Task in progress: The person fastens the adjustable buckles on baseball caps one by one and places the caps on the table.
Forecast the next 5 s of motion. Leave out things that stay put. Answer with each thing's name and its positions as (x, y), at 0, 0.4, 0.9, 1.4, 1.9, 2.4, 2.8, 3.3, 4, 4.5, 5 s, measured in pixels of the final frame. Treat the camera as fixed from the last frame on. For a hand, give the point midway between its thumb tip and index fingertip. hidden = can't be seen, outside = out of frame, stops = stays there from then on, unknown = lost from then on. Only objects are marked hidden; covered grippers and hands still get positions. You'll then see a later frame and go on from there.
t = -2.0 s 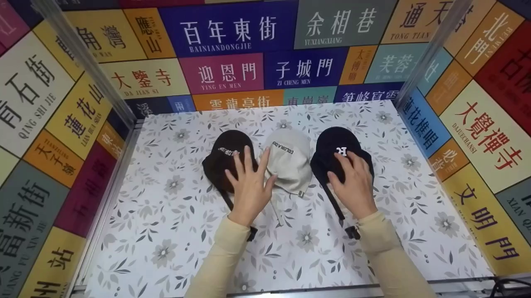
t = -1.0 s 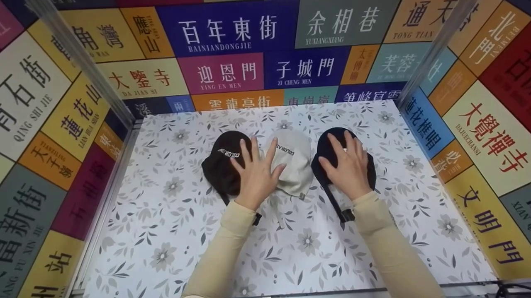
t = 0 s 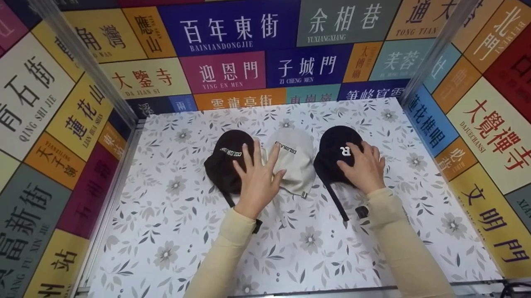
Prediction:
navy baseball cap with white R: (342, 156) (342, 156) (345, 155) (347, 156) (348, 163) (331, 175) (320, 185) (313, 188) (310, 180) (309, 182) (306, 180)
left hand: (286, 155) (287, 158) (286, 159) (287, 159) (299, 165) (335, 190) (339, 203) (327, 202) (317, 185) (313, 190) (306, 186)
right hand: (347, 148) (348, 167) (355, 159) (361, 147) (361, 141) (344, 151) (335, 159) (322, 163) (331, 161) (320, 189) (321, 184)

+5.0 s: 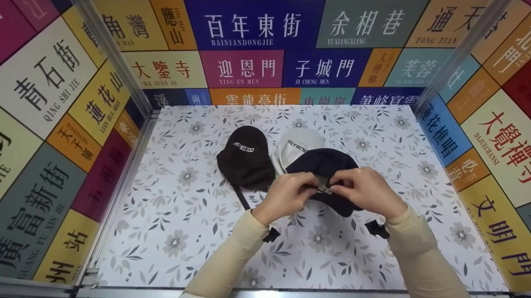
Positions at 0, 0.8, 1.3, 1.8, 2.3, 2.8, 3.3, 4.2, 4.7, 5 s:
navy baseball cap with white R: (326, 175) (325, 179) (323, 175) (318, 169) (315, 170) (311, 171) stops
left hand: (321, 184) (328, 186) (323, 177) (325, 174) (320, 176) (321, 180) (318, 186) (321, 181) stops

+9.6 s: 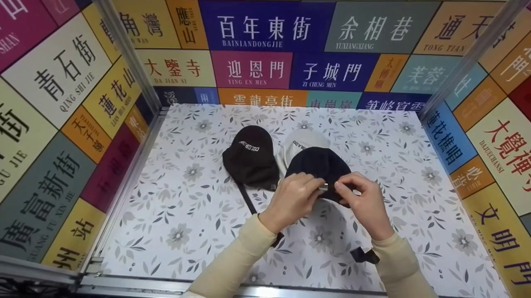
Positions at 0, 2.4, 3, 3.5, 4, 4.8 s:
navy baseball cap with white R: (319, 171) (321, 173) (322, 175) (322, 175) (324, 179) (327, 193)
left hand: (327, 182) (328, 184) (329, 186) (328, 186) (328, 187) (338, 202)

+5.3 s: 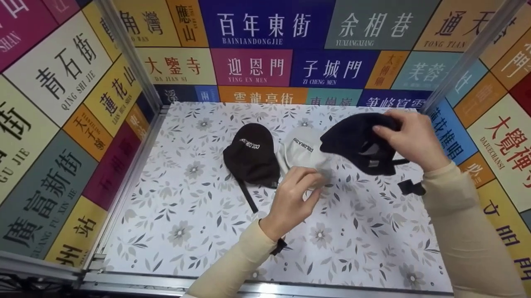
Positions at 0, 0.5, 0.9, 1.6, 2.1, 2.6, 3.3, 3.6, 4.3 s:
navy baseball cap with white R: (363, 142) (373, 126) (369, 143) (366, 145) (366, 145) (370, 146) stops
left hand: (327, 179) (321, 178) (318, 177) (315, 177) (315, 176) (313, 174) (313, 174) (310, 174) (298, 176)
right hand: (379, 124) (391, 111) (387, 135) (376, 157) (379, 151) (389, 137) (366, 176) (357, 156) (308, 169)

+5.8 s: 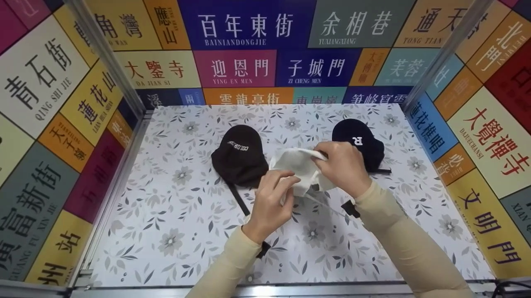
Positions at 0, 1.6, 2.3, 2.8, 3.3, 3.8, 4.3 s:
white Colorado baseball cap: hidden (327, 195) (327, 169) (321, 171) (320, 175) (309, 178) (314, 176)
left hand: (300, 180) (321, 179) (319, 166) (316, 171) (320, 170) (318, 213) (320, 177)

